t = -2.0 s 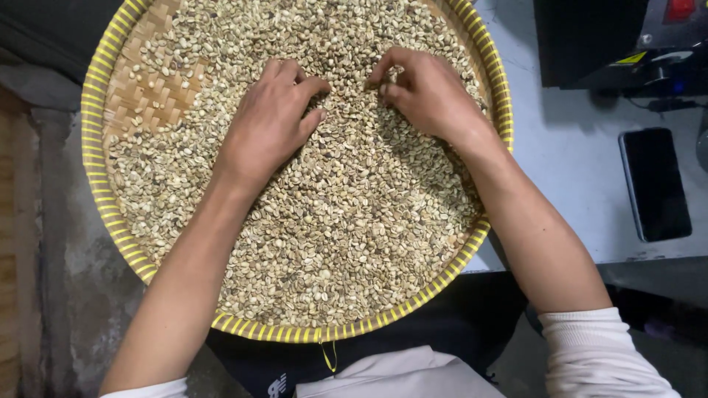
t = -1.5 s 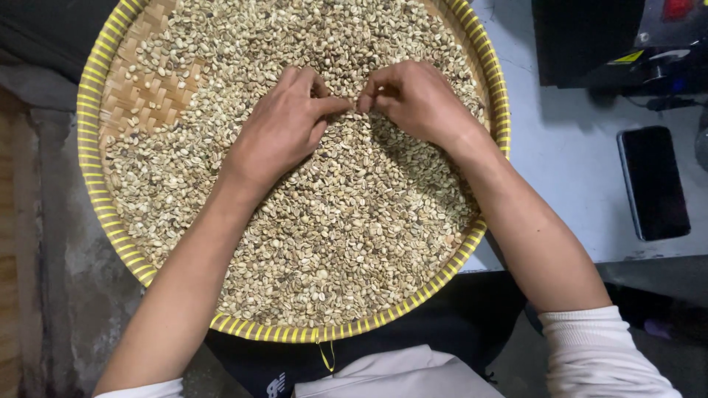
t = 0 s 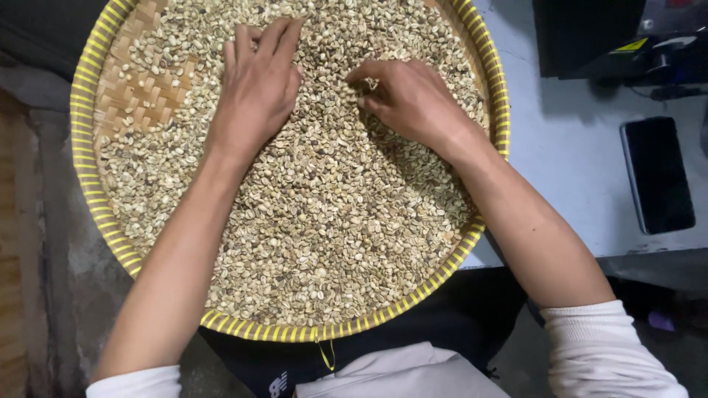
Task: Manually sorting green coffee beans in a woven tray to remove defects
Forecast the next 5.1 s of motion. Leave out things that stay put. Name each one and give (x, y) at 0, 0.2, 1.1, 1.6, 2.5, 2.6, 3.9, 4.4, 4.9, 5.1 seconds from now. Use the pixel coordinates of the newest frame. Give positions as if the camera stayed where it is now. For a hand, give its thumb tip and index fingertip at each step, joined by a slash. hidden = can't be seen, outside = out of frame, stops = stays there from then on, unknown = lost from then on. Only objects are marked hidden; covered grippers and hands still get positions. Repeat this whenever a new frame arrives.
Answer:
left hand: (289, 72)/(299, 19) (303, 75)/(325, 33) (316, 129)/(320, 126) (328, 123)/(325, 122) (330, 125)/(330, 109) (322, 112)/(322, 101) (301, 108)/(317, 106) (286, 99)/(305, 90) (293, 147)/(299, 128) (296, 141)/(299, 125)
right hand: (361, 105)/(348, 84) (363, 100)/(350, 84) (356, 93)/(353, 88) (360, 117)/(350, 114) (358, 138)/(355, 133) (358, 139)/(354, 135) (379, 62)/(361, 56) (366, 108)/(337, 95) (356, 98)/(345, 99) (355, 103)/(342, 102)

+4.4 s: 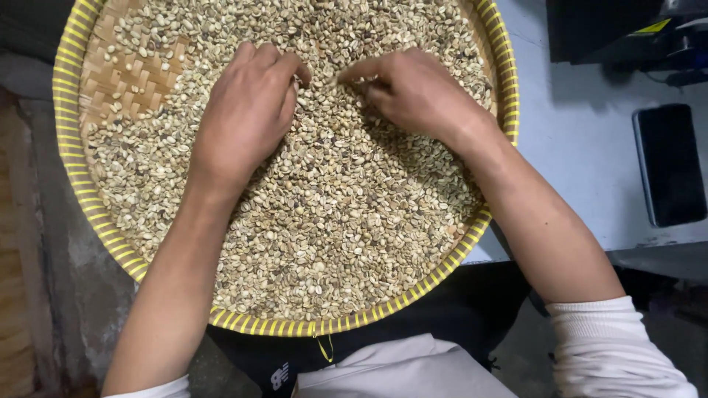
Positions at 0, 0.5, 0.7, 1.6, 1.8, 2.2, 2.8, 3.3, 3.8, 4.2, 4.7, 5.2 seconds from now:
left hand: (283, 86)/(304, 78) (291, 139)/(298, 118) (295, 132)/(298, 115) (293, 131)/(301, 119) (291, 115)/(298, 113) (261, 81)/(275, 85) (268, 113)/(284, 105) (293, 107)/(297, 100) (276, 74)/(263, 88) (272, 91)/(271, 77) (283, 120)/(296, 120) (296, 128)/(301, 127)
right hand: (369, 97)/(338, 83) (359, 86)/(346, 88) (357, 91)/(344, 90) (353, 99)/(343, 93) (350, 103)/(332, 104) (345, 103)/(332, 96) (341, 120)/(323, 114) (337, 112)/(325, 113) (340, 123)/(328, 120) (334, 142)/(339, 118) (344, 114)/(334, 107) (359, 96)/(345, 93)

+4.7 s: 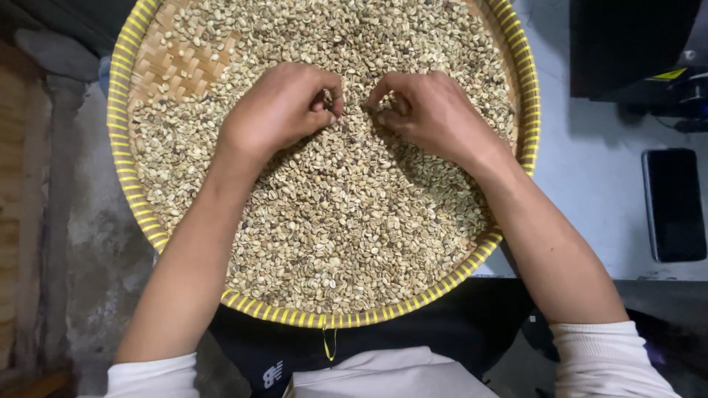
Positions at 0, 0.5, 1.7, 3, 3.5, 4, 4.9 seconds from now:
pile of green coffee beans: (330, 144) (330, 146) (331, 144) (309, 156) (316, 154) (298, 151) (303, 150)
left hand: (324, 118)/(336, 118) (334, 126)/(338, 126) (332, 95)/(338, 95) (213, 69)/(245, 72) (209, 60)/(229, 84) (225, 31)/(226, 18) (409, 190)/(390, 132)
right hand: (382, 118)/(373, 110) (397, 104)/(385, 99) (406, 89)/(392, 89) (311, 179)/(332, 133) (319, 75)/(332, 61) (365, 165)/(402, 171) (425, 151)/(455, 168)

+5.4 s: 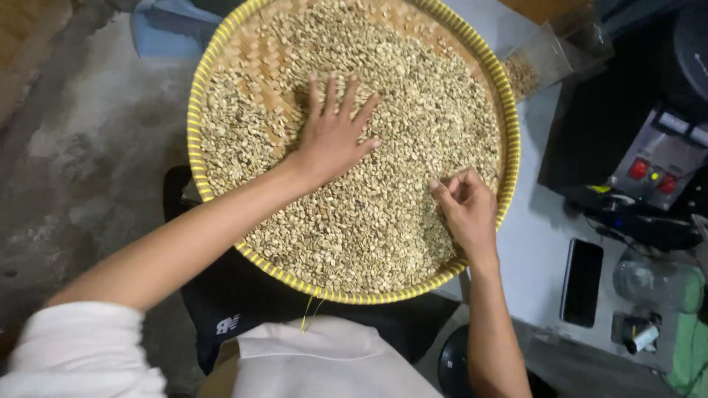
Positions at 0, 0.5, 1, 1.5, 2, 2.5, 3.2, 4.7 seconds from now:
pile of green coffee beans: (356, 155) (349, 148) stops
left hand: (385, 141)/(379, 90) (362, 206)/(363, 138) (326, 100)/(320, 51) (328, 85)/(328, 65) (317, 106)/(315, 92) (322, 128)/(319, 123) (317, 138)/(324, 137) (299, 114)/(301, 99)
right hand: (433, 183)/(453, 196) (410, 167)/(406, 173) (409, 101)/(406, 102) (336, 132)/(337, 127) (368, 119)/(364, 117) (389, 122)/(382, 123) (394, 120)/(387, 115) (364, 141)/(361, 135)

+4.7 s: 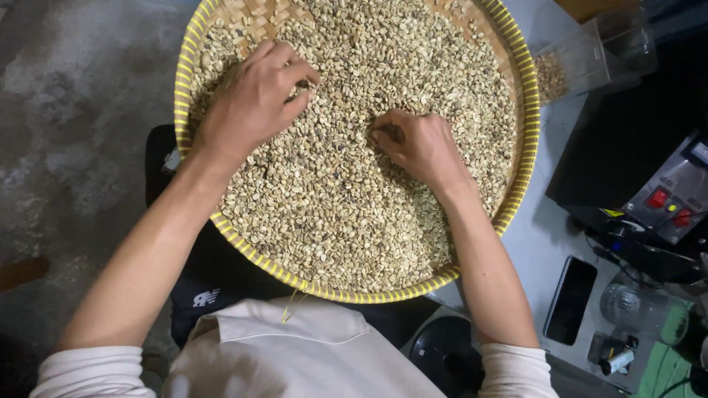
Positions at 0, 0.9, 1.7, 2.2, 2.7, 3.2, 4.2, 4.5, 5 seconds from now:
left hand: (308, 95)/(313, 77) (326, 99)/(330, 88) (336, 87)/(339, 77) (320, 115)/(322, 96) (332, 139)/(345, 100) (328, 113)/(337, 96) (320, 106)/(331, 89) (315, 101)/(321, 89) (310, 94)/(330, 52)
right hand: (377, 135)/(374, 127) (412, 104)/(430, 138) (360, 84)/(350, 113) (410, 52)/(406, 71) (418, 62)/(398, 68) (395, 76)/(398, 87) (386, 103)/(371, 93) (388, 112)/(374, 105) (364, 134)/(339, 123)

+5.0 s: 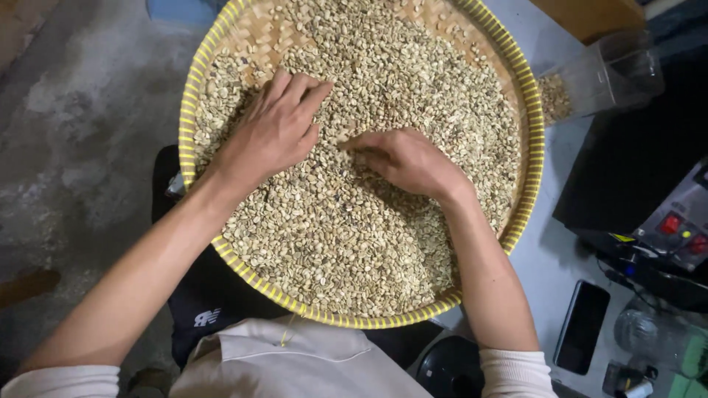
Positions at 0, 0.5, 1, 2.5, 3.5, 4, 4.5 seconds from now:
left hand: (311, 122)/(330, 82) (334, 109)/(340, 94) (337, 103)/(337, 95) (380, 189)/(359, 131) (301, 115)/(332, 94) (356, 99)/(350, 96) (351, 107)/(352, 94)
right hand: (364, 161)/(339, 150) (375, 137)/(368, 134) (376, 138)/(367, 135) (434, 90)/(434, 118) (396, 126)/(391, 128) (391, 131)/(383, 124) (387, 133)/(391, 122)

